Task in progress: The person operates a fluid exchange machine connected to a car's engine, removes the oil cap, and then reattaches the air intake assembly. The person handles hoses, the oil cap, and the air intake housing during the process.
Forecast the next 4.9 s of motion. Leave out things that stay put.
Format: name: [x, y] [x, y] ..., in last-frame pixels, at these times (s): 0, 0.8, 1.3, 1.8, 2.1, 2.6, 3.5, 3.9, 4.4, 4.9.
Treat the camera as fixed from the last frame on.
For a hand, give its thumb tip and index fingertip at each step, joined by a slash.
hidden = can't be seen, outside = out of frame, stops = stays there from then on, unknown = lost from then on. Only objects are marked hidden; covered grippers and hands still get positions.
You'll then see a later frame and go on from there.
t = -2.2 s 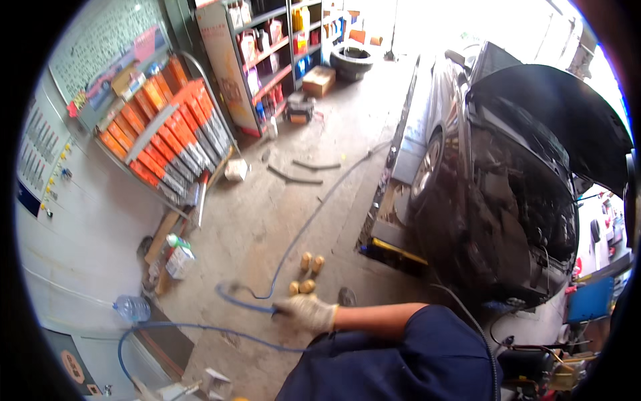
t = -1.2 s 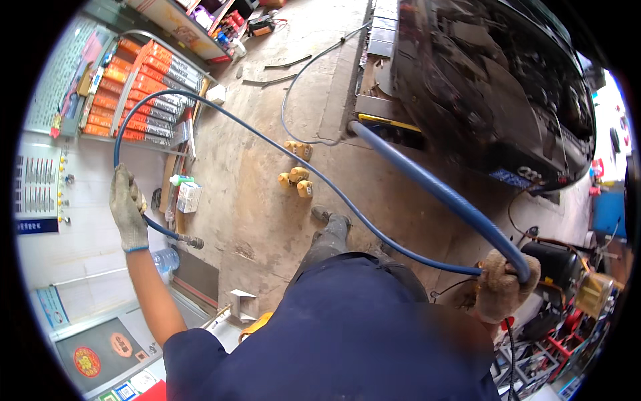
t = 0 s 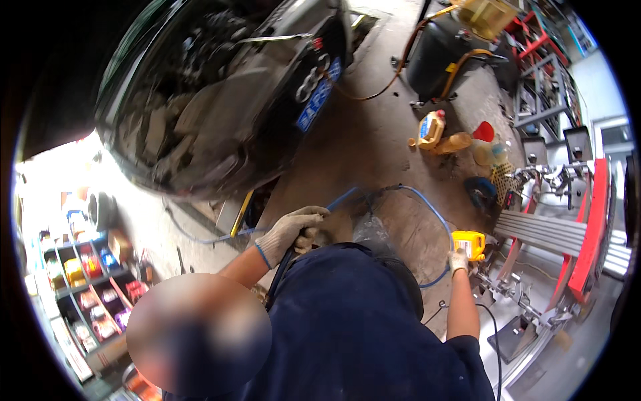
blue air hose: [426, 202] [442, 144] [390, 23] outside outside outside outside outside outside outside
left hand: [319, 219]/[325, 215] [405, 100]/[401, 107] outside/[435, 6] outside outside outside outside outside outside outside
right hand: [450, 247]/[448, 249] [427, 64]/[435, 60] outside [505, 6]/[503, 5] [508, 15]/[508, 17] [492, 6]/[492, 2] outside outside [493, 8]/[484, 7] [508, 21]/[506, 19]

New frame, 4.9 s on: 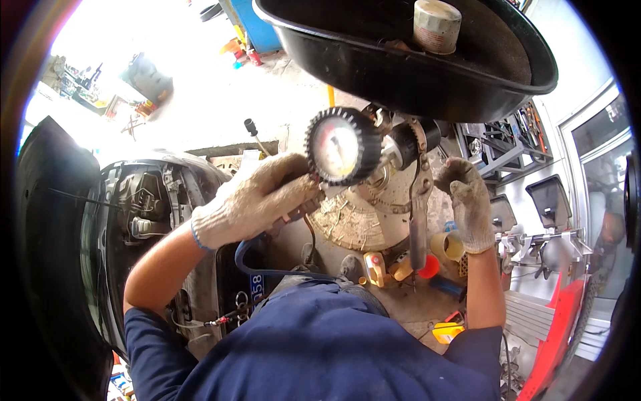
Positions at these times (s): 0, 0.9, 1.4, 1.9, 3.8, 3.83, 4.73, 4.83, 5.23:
blue air hose: [250, 270] [335, 221] stops
left hand: [314, 179]/[311, 193] [174, 288]/[181, 283] [200, 244]/[213, 225] [337, 165]/[355, 162] [352, 155]/[350, 170] [343, 154]/[342, 169] [237, 353]/[244, 358] [246, 359]/[252, 364] [243, 372]/[250, 377]
right hand: [453, 184]/[450, 164] [426, 274]/[435, 263] [341, 321]/[344, 309] [367, 354]/[368, 351] [360, 343]/[361, 338] [361, 342]/[362, 338] [351, 303]/[351, 301] [355, 307]/[355, 305] [341, 338]/[343, 334]

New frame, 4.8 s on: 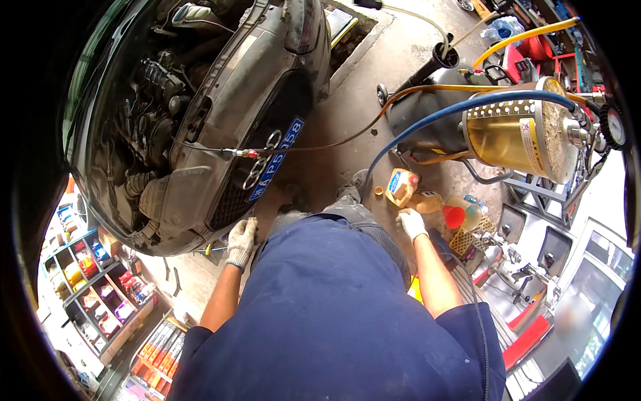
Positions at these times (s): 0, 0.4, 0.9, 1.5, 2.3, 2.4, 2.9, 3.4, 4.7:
left hand: [253, 218]/[255, 228] [226, 233]/[230, 243] [228, 234]/[231, 241] [229, 245]/[233, 254] [236, 237]/[238, 244] [236, 236]/[236, 242] [239, 230]/[241, 237] stops
right hand: [399, 213]/[397, 211] [369, 239]/[370, 235] [361, 235]/[362, 231] [367, 234]/[366, 232] [370, 232]/[368, 230] stops

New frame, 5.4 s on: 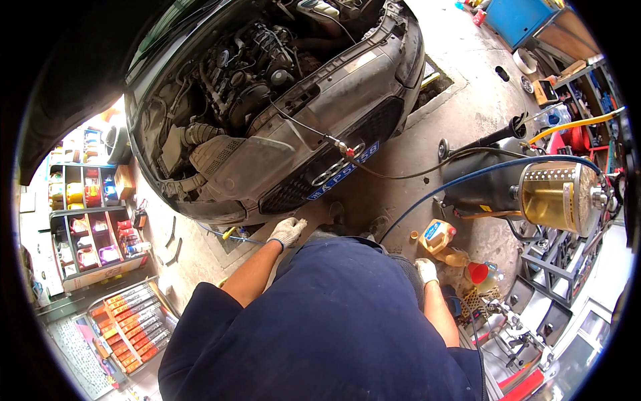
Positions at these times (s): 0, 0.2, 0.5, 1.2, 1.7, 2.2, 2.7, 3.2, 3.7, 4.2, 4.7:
left hand: [305, 221]/[299, 231] [304, 223]/[298, 232] [303, 224]/[298, 233] [317, 217]/[309, 224] [307, 222]/[303, 228] [311, 222]/[306, 229] [308, 225]/[303, 232] [276, 224]/[272, 232] [258, 194]/[257, 207] [230, 113]/[228, 122] [246, 78]/[235, 83]
right hand: [417, 261]/[415, 259] [416, 260]/[414, 258] [416, 261]/[415, 258] [416, 259]/[412, 259] [411, 255]/[408, 255] [413, 259]/[411, 259] [412, 258]/[409, 258] [404, 247]/[401, 250] [379, 229]/[377, 228] [380, 235]/[380, 234] [374, 255]/[374, 254]

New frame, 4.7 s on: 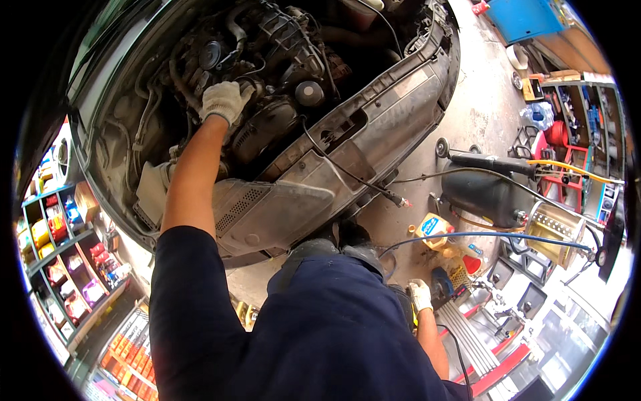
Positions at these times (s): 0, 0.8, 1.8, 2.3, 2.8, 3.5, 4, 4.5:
left hand: [251, 88]/[231, 94] [236, 81]/[240, 96] [236, 96]/[240, 86] stops
right hand: [409, 282]/[407, 280] [408, 264]/[405, 260] [407, 258]/[404, 257] [402, 244]/[401, 245] [405, 245]/[403, 245] [403, 245]/[402, 248] [403, 244]/[402, 248] [402, 244]/[401, 243]

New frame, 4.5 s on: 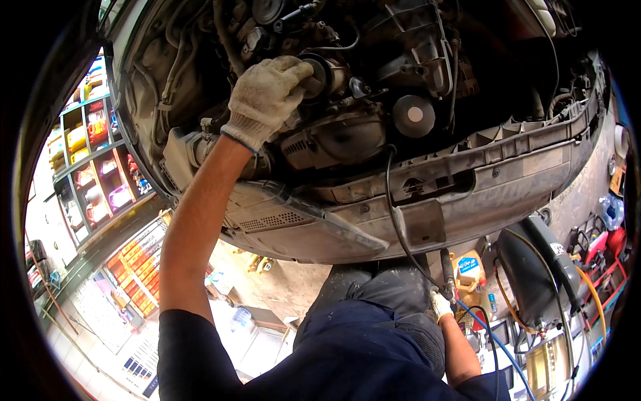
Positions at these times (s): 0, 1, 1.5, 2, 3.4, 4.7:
round black oil filler cap: [314, 77] [312, 76] [312, 76] [311, 77] [238, 202] [257, 248]
left hand: [299, 86]/[308, 68] [296, 87]/[305, 67] [299, 88]/[303, 67] [302, 87]/[302, 67] [248, 212]/[222, 194] [261, 254]/[246, 242]
right hand: [431, 292]/[431, 289] [430, 293]/[431, 291] [428, 292]/[429, 289] [431, 289]/[429, 290] [489, 199]/[507, 177] [341, 94]/[349, 87]

